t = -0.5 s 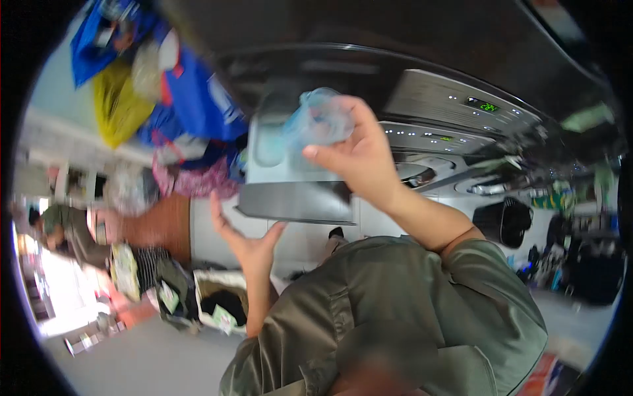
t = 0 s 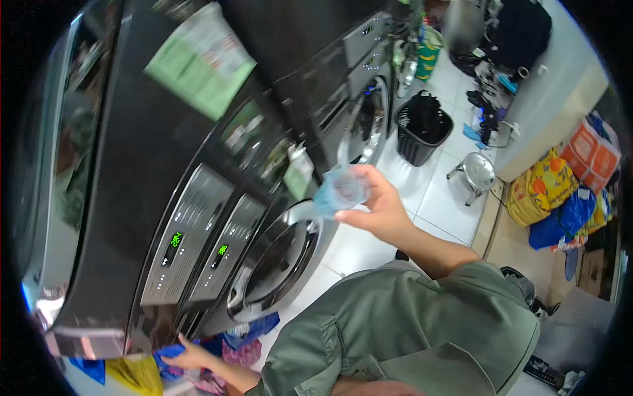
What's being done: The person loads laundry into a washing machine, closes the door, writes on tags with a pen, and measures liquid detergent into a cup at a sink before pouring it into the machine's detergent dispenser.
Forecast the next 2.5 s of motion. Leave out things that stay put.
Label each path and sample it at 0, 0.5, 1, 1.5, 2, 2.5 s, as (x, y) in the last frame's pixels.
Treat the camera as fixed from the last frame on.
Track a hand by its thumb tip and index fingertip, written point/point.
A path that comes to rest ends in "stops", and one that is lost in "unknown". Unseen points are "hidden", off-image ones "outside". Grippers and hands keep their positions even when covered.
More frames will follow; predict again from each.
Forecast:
translucent blue measuring cup: (341, 191) (512, 127) (540, 109) (520, 61) (496, 29) (473, 13)
black plastic laundry basket: (423, 127) (423, 127) (423, 123) (417, 105) stops
left hand: (177, 333)/(162, 358) (328, 239)/(317, 240) (426, 91)/(420, 91) (446, 24)/(440, 16) outside outside
right hand: (339, 219)/(342, 175) (508, 131)/(513, 126) (539, 108)/(545, 110) (518, 61)/(524, 62) (495, 28)/(499, 30) (474, 14)/(474, 13)

